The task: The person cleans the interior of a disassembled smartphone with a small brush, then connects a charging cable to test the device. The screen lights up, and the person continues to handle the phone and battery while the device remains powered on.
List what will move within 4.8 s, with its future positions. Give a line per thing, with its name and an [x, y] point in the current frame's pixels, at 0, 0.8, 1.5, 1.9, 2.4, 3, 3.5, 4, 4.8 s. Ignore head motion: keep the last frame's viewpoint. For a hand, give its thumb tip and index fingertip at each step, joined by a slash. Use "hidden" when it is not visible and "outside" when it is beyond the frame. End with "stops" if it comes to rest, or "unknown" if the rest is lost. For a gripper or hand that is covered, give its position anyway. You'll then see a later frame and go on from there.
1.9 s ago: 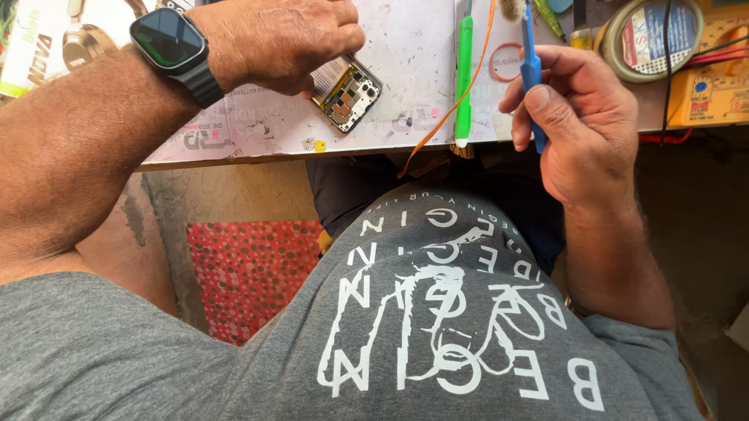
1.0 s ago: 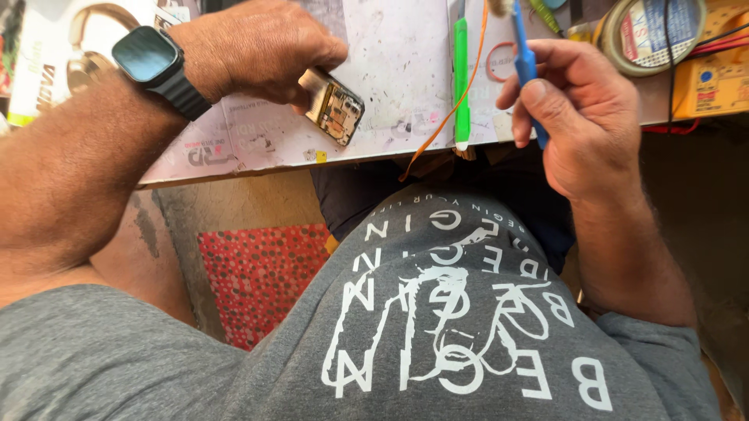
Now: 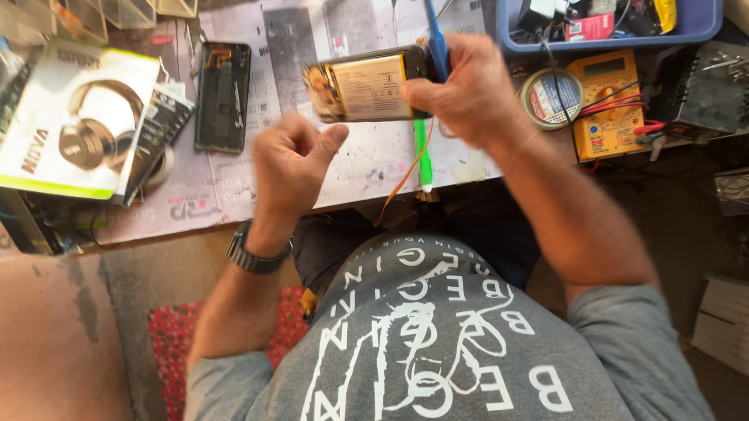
opened black smartphone: [367, 85] [358, 130] [363, 123] [369, 122] [363, 120] [365, 121] [368, 122] [366, 126] [370, 120]
blue toothbrush: [437, 44] [421, 125] [414, 125] [413, 134] [446, 110] [405, 126] [429, 113] [402, 135] [413, 127]
left hand: [339, 131]/[311, 155] [364, 142]/[377, 83] [371, 120]/[373, 72] [373, 117]/[378, 73] [364, 120]/[374, 72] [373, 117]/[377, 70] [369, 117]/[377, 71] [378, 118]/[377, 69] [381, 122]/[382, 72]
right hand: [406, 89]/[407, 79] [425, 144]/[418, 107] [436, 138]/[416, 113] [434, 147]/[419, 124] [446, 136]/[451, 95] [415, 146]/[409, 113] [431, 136]/[436, 103] [411, 148]/[408, 120] [428, 148]/[417, 125]

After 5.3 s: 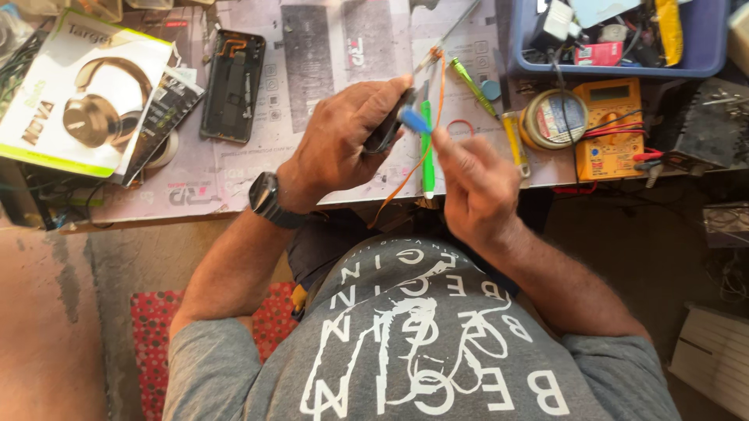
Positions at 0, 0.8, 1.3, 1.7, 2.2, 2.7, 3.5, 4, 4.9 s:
opened black smartphone: [387, 122] [382, 121] [383, 121] [380, 123] [383, 122] [382, 127] [378, 120] [380, 116] [294, 143]
blue toothbrush: [428, 132] [419, 119] [421, 118] [412, 126] [423, 122] [414, 129] [424, 128] [425, 121] [365, 95]
left hand: [401, 128]/[406, 75] [399, 123]/[404, 74] [400, 124]/[404, 81] [398, 123]/[401, 73] [399, 124]/[404, 76] [394, 122]/[399, 74] [392, 124]/[394, 74] [396, 120]/[398, 69] [284, 130]/[302, 111]
right hand: [444, 153]/[438, 127] [420, 148]/[428, 119] [426, 146]/[430, 116] [423, 150]/[421, 124] [429, 146]/[435, 119] [425, 146]/[422, 120] [437, 149]/[427, 124] [438, 147]/[431, 121] [424, 225]/[423, 204]

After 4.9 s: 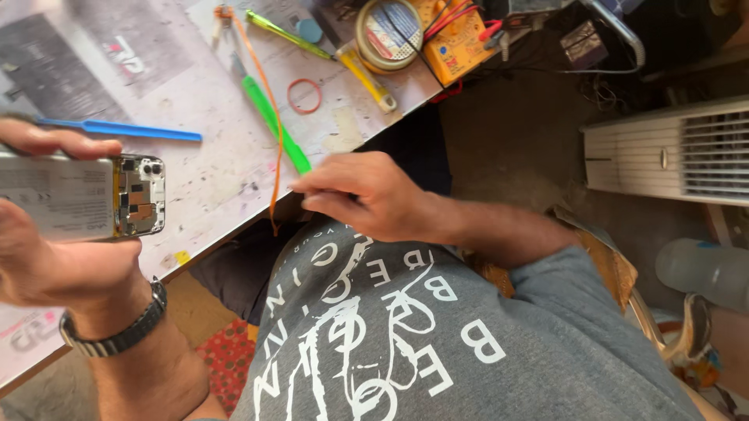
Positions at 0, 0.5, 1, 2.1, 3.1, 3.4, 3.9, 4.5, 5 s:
opened black smartphone: [64, 199] [114, 156] [140, 147] [172, 132] [395, 177] [312, 232] [326, 307] [400, 318] [170, 291]
black charging cable: hidden hidden hidden [467, 103] [456, 101] [455, 136] [323, 235] [388, 214] [327, 167]
left hand: [23, 193]/[51, 148] [133, 180]/[114, 119] [101, 139]/[133, 104] [186, 135]/[161, 77] [399, 203]/[423, 167] [328, 260]/[354, 213] [391, 334]/[379, 298] [428, 337]/[416, 313] [227, 319]/[224, 223]
right hand: [310, 205]/[294, 184] [415, 144]/[433, 146] [488, 53]/[497, 42] [460, 99]/[471, 97] [520, 74]/[501, 85] [614, 55]/[588, 79] [359, 173]/[339, 161] [283, 153]/[266, 118] [326, 125]/[318, 119]

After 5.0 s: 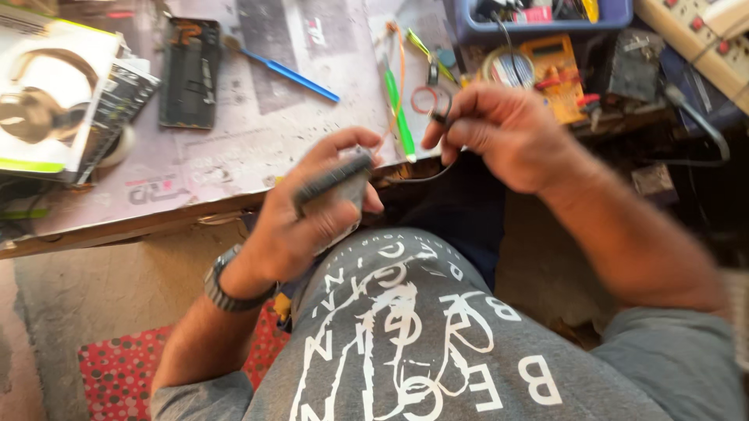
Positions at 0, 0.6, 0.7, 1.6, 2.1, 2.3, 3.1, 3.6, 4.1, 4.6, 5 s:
opened black smartphone: [334, 187] [298, 123] [294, 118] [323, 139] [328, 134] [325, 132] [321, 135] [316, 131] [317, 131] [337, 113] [313, 43]
black charging cable: [442, 158] [391, 107] [385, 104] [378, 142] [385, 179] [387, 181] [392, 184] [397, 184] [402, 194] [413, 186] [412, 158]
green craft knife: [398, 112] [398, 112] [398, 112] [398, 112] [398, 112] [398, 112] [398, 112] [398, 112] [398, 112] [381, 80] [386, 73]
left hand: [365, 218]/[381, 157] [321, 133]/[315, 85] [319, 130]/[318, 85] [327, 146]/[335, 91] [334, 138]/[337, 82] [332, 130]/[327, 74] [335, 133]/[329, 82] [326, 136]/[329, 87] [325, 130]/[335, 87] [331, 109]/[348, 73] [277, 43]/outside
right hand: [454, 126]/[449, 122] [382, 122]/[394, 78] [376, 114]/[385, 72] [365, 144]/[366, 129] [370, 138]/[364, 151] [367, 138]/[362, 158] [364, 141]/[367, 157] [365, 135]/[368, 150] [360, 139]/[367, 153] [351, 118]/[342, 116] [368, 73]/[357, 71]

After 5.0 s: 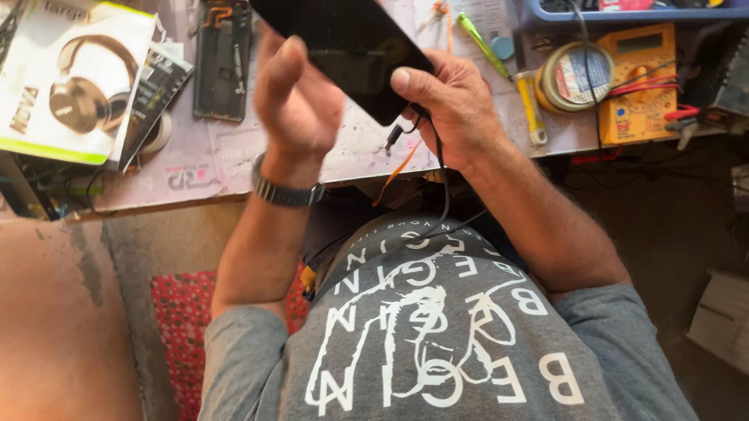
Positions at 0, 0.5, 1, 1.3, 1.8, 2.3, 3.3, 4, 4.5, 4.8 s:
opened black smartphone: [339, 44] [299, 57] [307, 66] [308, 64] [308, 60] [320, 65] [326, 67] [329, 69] [319, 67] [320, 67]
black charging cable: [444, 175] [421, 171] [422, 184] [421, 182] [424, 182] [435, 198] [432, 187] [430, 188] [438, 204] [432, 193]
left hand: [294, 53]/outside [242, 22]/[307, 24] [253, 29]/[314, 27] [244, 27]/[308, 31] [251, 29]/[317, 35] [264, 30]/[320, 24] [268, 31]/[332, 35] [273, 36]/[329, 35] [257, 33]/[324, 33] [256, 31]/[329, 38]
right hand: [401, 77]/[391, 71] [377, 109]/[383, 95] [379, 109]/[384, 108] [387, 114]/[389, 104] [381, 111]/[390, 100] [385, 107]/[394, 107] [397, 121]/[399, 114] [396, 123]/[398, 117] [395, 128]/[397, 111] [400, 124]/[390, 137]

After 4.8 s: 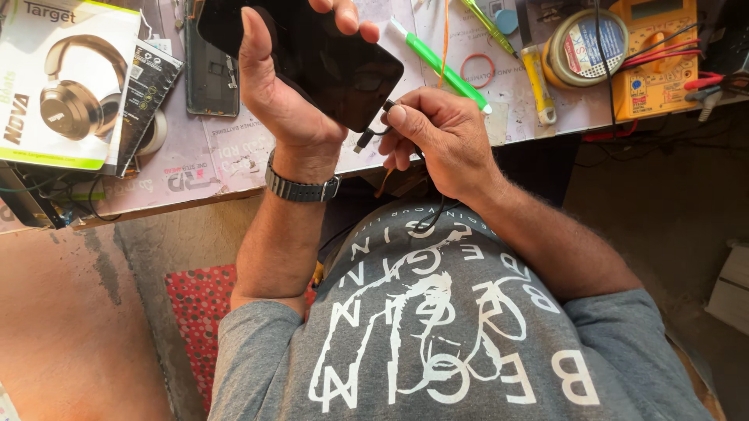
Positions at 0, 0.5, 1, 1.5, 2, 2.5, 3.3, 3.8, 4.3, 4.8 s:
opened black smartphone: [309, 51] [319, 50] [327, 55] [325, 42] outside outside outside outside outside outside
black charging cable: [433, 181] [434, 178] [433, 180] [440, 184] [415, 128] [394, 104] [396, 107] [412, 85] [405, 86] [418, 79]
left hand: [239, 15]/[317, 20] [253, 22]/[322, 19] [269, 18]/[332, 20] outside/[329, 5] outside outside outside outside outside outside
right hand: [397, 111]/[388, 124] [398, 109]/[390, 121] [402, 110]/[392, 122] [399, 104]/[386, 106] [385, 21]/[366, 13] [382, 6]/outside [382, 29]/[374, 36] [371, 31]/[363, 38] [372, 14]/[363, 23] outside

